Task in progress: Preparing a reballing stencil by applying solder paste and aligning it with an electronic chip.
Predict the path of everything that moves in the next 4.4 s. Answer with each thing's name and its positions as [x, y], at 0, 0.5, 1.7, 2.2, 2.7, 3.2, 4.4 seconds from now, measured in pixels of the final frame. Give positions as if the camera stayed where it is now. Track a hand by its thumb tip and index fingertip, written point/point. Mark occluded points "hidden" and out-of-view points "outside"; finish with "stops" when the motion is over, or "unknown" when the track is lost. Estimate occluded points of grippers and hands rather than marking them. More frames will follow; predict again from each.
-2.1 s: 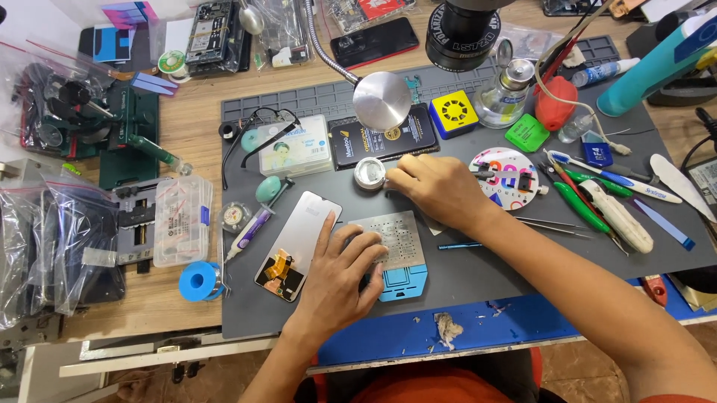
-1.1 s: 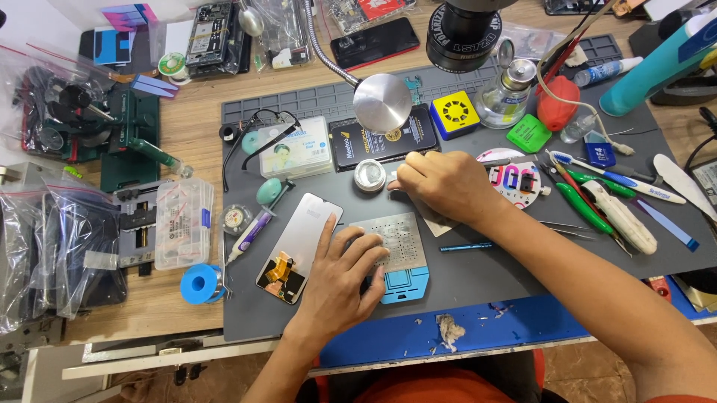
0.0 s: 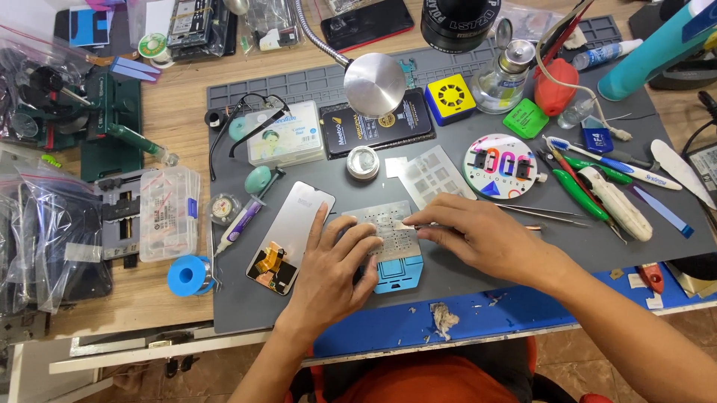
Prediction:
metal spatula knife with flat blade: [498, 204] [498, 206] [497, 210] [492, 200] [485, 199] [484, 200] [502, 214]

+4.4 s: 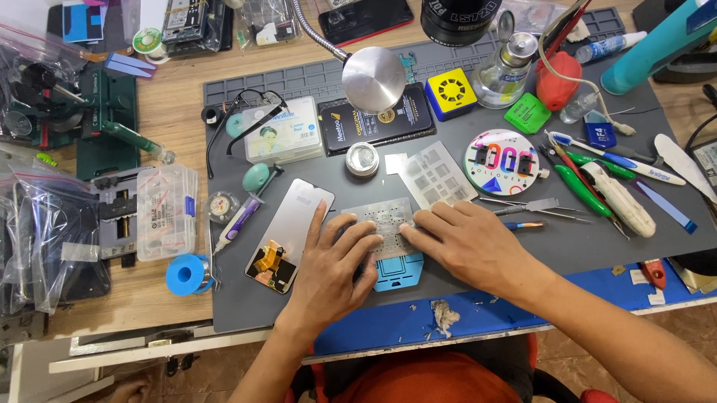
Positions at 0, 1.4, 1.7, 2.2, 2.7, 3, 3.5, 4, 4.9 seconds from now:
metal spatula knife with flat blade: [504, 212] [503, 225] [507, 227] [501, 211] [497, 202] [491, 200] [482, 199] [480, 205] [493, 203]
right hand: [424, 234]/[410, 232] [419, 240]/[408, 235] [423, 242]/[414, 238] [420, 236]/[412, 235] [420, 233]/[413, 232] [419, 234]/[408, 233] [414, 236]/[401, 234] [409, 236]/[397, 236] [417, 230]/[405, 231]

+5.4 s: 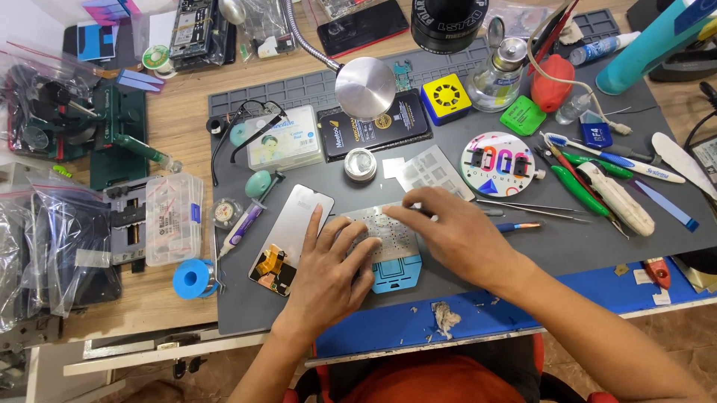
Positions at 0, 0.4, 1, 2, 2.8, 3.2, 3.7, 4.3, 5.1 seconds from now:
metal spatula knife with flat blade: [482, 213] [466, 205] [491, 202] [450, 211] [494, 217] stops
black-framed eyeglasses: [242, 116] [242, 116] [242, 116] [242, 116] [262, 99] [256, 105] [274, 99] stops
phone display panel with orange flex cable: [289, 240] [289, 240] [289, 240] [289, 240] [289, 240] [289, 240] [302, 220] [298, 220] [271, 228]
small clear plate with black edge: hidden hidden hidden hidden hidden hidden hidden [326, 217] [311, 214]
left hand: [369, 261]/[376, 242] [372, 245]/[373, 241] [378, 245]/[375, 236] [333, 112]/[329, 98] [352, 72]/[350, 72] [338, 103]/[338, 105] [314, 217]/[296, 196] [308, 236]/[278, 213] [282, 229]/[278, 212]
right hand: [417, 218]/[388, 208] [456, 214]/[450, 191] [495, 212]/[488, 189] [455, 206]/[453, 201] [435, 191]/[427, 184] [415, 207]/[408, 201] [389, 211]/[383, 203] [351, 211]/[351, 206] [318, 217]/[318, 206]

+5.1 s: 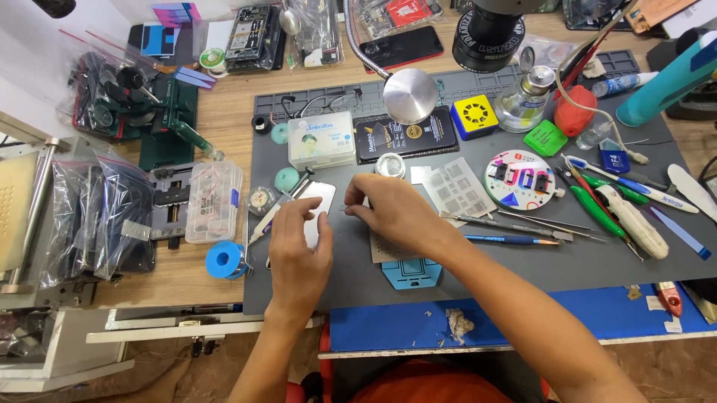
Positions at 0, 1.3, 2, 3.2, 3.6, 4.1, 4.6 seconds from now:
small clear plate with black edge: [345, 208] [349, 217] [348, 213] [342, 216] [343, 211] [354, 214] [481, 296]
small clear plastic bottle: [594, 134] [594, 134] [594, 134] [594, 134] [594, 134] [594, 134] [603, 161]
left hand: [321, 217]/[321, 200] [347, 216]/[349, 199] [343, 215]/[346, 195] [340, 219]/[340, 199] [338, 215]/[340, 196] [351, 220]/[353, 200] [475, 294]/[490, 278]
right hand: [353, 211]/[353, 201] [375, 130]/[387, 119] [413, 116]/[425, 109] [497, 254]/[504, 263] [609, 236]/[599, 247] [609, 180]/[623, 176] [587, 173]/[619, 165]

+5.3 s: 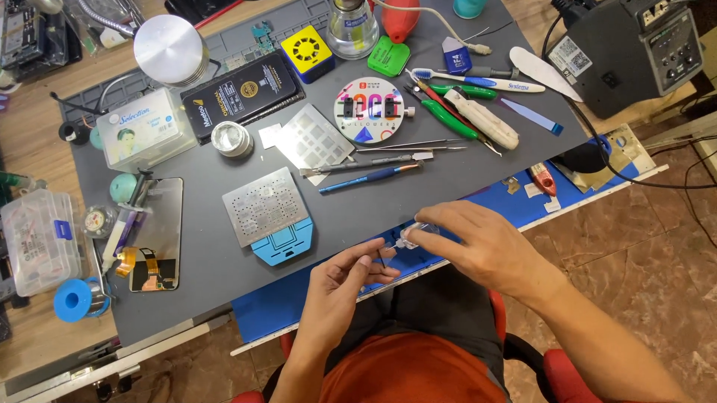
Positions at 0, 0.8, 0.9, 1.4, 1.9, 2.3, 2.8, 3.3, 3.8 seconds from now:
small clear plate with black edge: [381, 259] [359, 270] [355, 268] [352, 270] hidden hidden hidden hidden hidden
small clear plastic bottle: [412, 233] [416, 174] [418, 172] [425, 180] stops
crumpled white tissue: [361, 275] [361, 275] [361, 275] [361, 275] [376, 259] [349, 267] [348, 258] [351, 262] [344, 250]
left hand: [369, 256]/[386, 240] [364, 271]/[361, 259] [363, 275]/[358, 261] [351, 272]/[351, 270] [333, 267]/[341, 245] [352, 279]/[355, 245] [350, 281]/[350, 247] [344, 268]/[345, 245] [348, 278]/[347, 244]
right hand: [432, 235]/[411, 232] [421, 188]/[427, 167] [423, 188]/[430, 163] [395, 258]/[403, 246] [373, 271]/[375, 252] [349, 269]/[356, 262] [350, 261]/[357, 257] [352, 265]/[351, 257] [345, 262]/[349, 255]

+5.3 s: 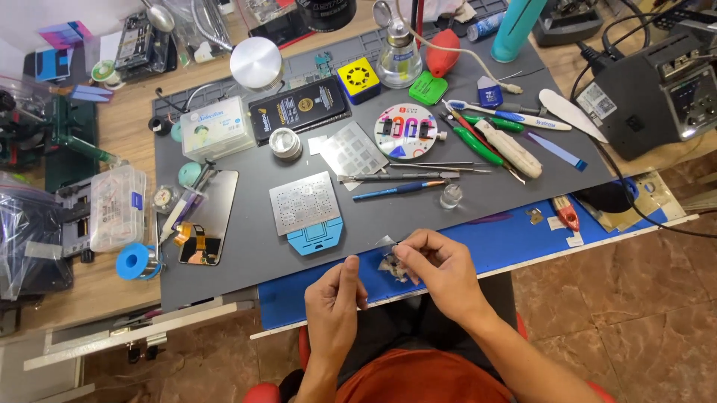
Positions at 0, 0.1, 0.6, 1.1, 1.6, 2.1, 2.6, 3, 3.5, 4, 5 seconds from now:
small clear plate with black edge: [387, 241] [385, 238] [356, 233] [374, 223] [347, 242] [320, 233] [328, 239] [291, 197] [300, 194] stops
left hand: [356, 260]/[368, 292] [354, 262]/[365, 267] [361, 238]/[356, 239] [310, 226]/[321, 222] [346, 251]/[348, 230] [323, 246]/[316, 218] [327, 250]/[318, 225] [295, 210]/[291, 186] [303, 206]/[298, 180] [301, 205]/[296, 179] [233, 219]/[247, 233]
right hand: [398, 248]/[399, 261] [398, 244]/[395, 257] [359, 234]/[358, 238] [385, 225]/[385, 235] [359, 239]/[358, 261] [346, 234]/[340, 234] [334, 233]/[341, 244] [344, 198]/[341, 195] [341, 204]/[338, 203] [340, 205]/[337, 202] [509, 155]/[503, 156]

